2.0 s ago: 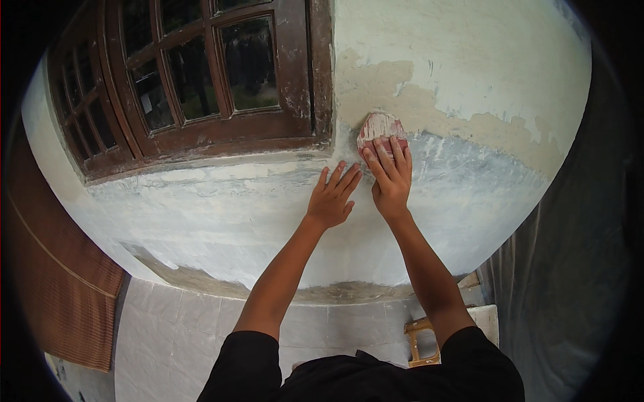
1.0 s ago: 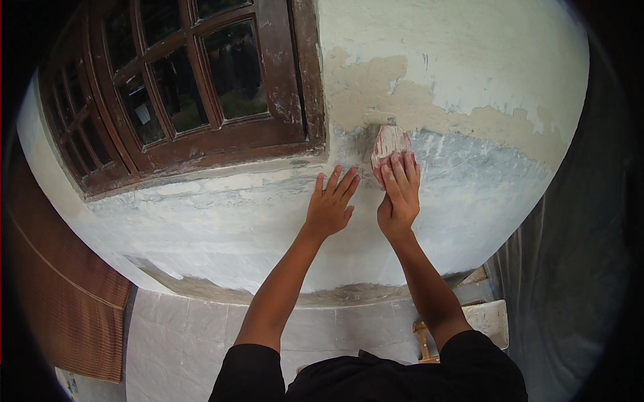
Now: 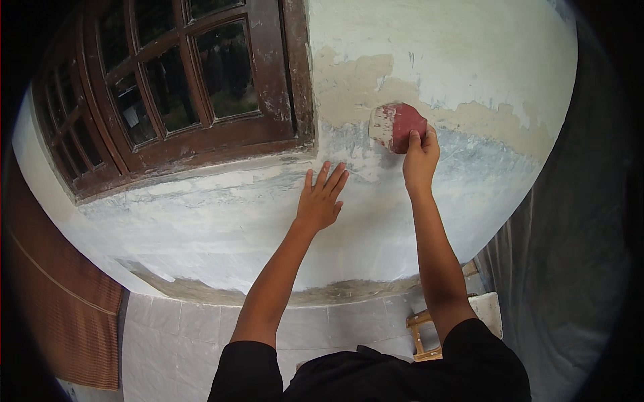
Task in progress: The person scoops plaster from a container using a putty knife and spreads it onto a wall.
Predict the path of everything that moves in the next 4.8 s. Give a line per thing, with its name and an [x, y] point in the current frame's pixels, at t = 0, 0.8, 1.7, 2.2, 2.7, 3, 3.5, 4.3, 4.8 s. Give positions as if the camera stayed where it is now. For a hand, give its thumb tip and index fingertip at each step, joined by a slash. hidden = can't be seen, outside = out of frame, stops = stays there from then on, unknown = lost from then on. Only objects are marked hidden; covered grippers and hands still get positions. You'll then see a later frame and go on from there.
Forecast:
red plastic putty knife: [399, 128] [408, 126] [377, 92] [372, 97] [397, 87] [381, 141] [397, 141] [379, 142] [379, 139]
right hand: [415, 131]/[414, 121] [425, 129]/[423, 120] [395, 82]/[382, 70] [393, 86]/[378, 74] [419, 97]/[412, 87] [391, 171]/[375, 156] [414, 147]/[412, 139] [381, 171]/[370, 150] [369, 166]/[361, 148]

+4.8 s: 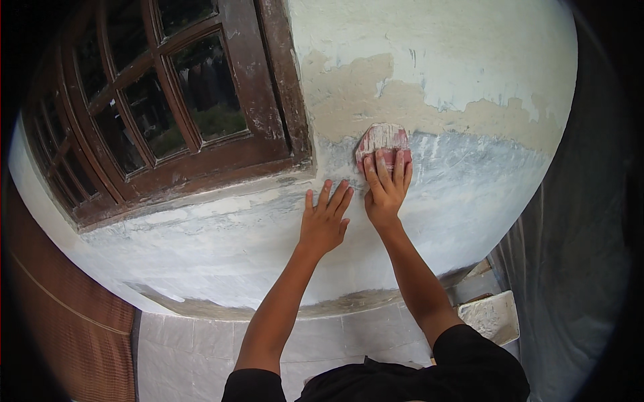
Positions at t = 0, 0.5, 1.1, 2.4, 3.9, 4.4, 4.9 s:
red plastic putty knife: [383, 148] [392, 152] [404, 146] [363, 108] [350, 135] [346, 141] [353, 143]
right hand: [374, 178]/[364, 159] [380, 186]/[371, 164] [423, 154]/[423, 139] [383, 98]/[357, 93] [357, 121]/[343, 127] [357, 129]/[343, 135] [359, 133]/[345, 139]

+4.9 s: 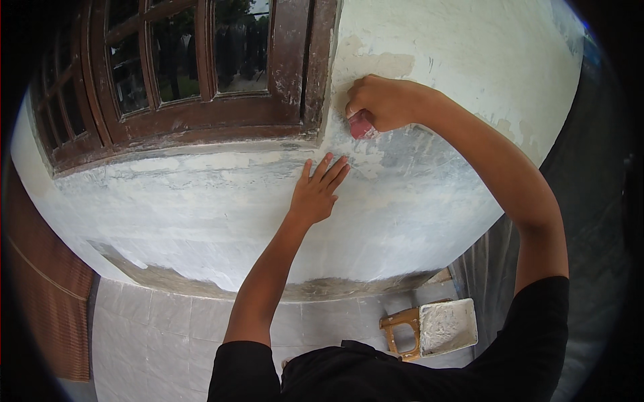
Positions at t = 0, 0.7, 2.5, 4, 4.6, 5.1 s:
red plastic putty knife: [361, 124] [386, 135] [384, 76] [391, 91] [382, 88] [393, 80]
right hand: [369, 116]/[354, 119] [404, 135]/[402, 129] [398, 72]/[386, 58] [405, 77]/[395, 65] [399, 70]/[391, 59] [410, 62]/[402, 51]

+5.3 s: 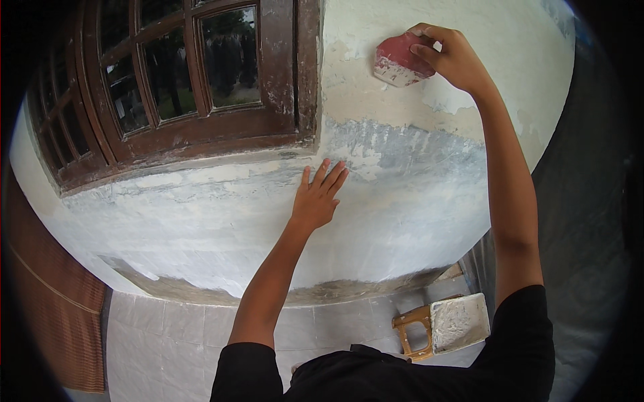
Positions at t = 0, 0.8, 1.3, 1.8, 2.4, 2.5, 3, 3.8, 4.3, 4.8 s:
red plastic putty knife: [404, 59] [380, 80] [402, 84] [407, 76] [423, 75] [415, 89] [424, 84] stops
right hand: [414, 49]/[409, 42] [393, 63]/[389, 54] [419, 67]/[414, 57] [418, 65]/[413, 54] [433, 67]/[430, 58] [430, 73]/[425, 62] [437, 76]/[433, 66] [439, 72]/[436, 61] [440, 76]/[437, 67] [441, 73]/[440, 66]

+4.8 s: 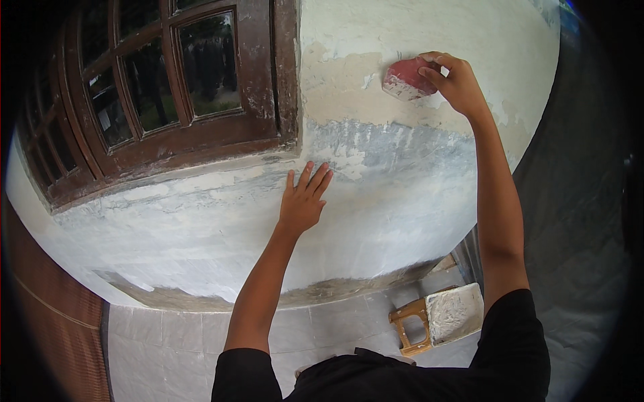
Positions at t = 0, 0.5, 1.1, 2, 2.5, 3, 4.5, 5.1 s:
red plastic putty knife: [410, 78] [404, 95] [416, 89] [394, 99] [399, 86] [411, 84] [388, 112] [403, 90]
right hand: [422, 70]/[421, 63] [417, 82]/[413, 72] [424, 80]/[421, 70] [408, 87]/[404, 75] [409, 78]/[405, 68] [426, 73]/[422, 63] [401, 100]/[395, 87] [415, 81]/[411, 71]

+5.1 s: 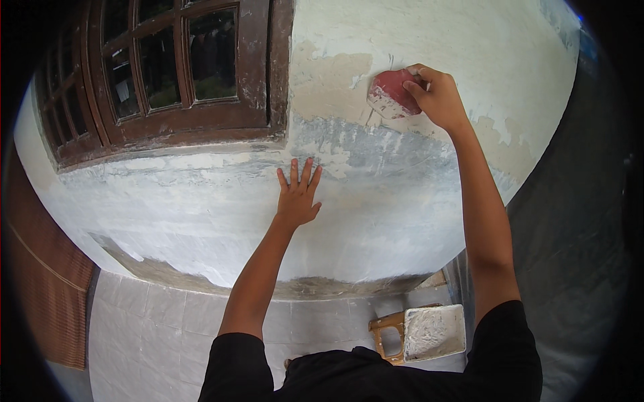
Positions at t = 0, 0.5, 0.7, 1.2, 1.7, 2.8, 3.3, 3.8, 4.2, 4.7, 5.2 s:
red plastic putty knife: [394, 93] [401, 90] [420, 80] [383, 127] [370, 137] [367, 111] [424, 125] [436, 254] [435, 333] [408, 351] [399, 349]
right hand: [407, 85]/[405, 75] [418, 79]/[416, 72] [439, 84]/[440, 77] [384, 158]/[370, 140] [366, 162]/[356, 145] [387, 101]/[373, 88] [444, 118]/[439, 110] [448, 255]/[445, 248] [441, 334]/[439, 331] [405, 355]/[410, 347] [389, 354]/[396, 345]

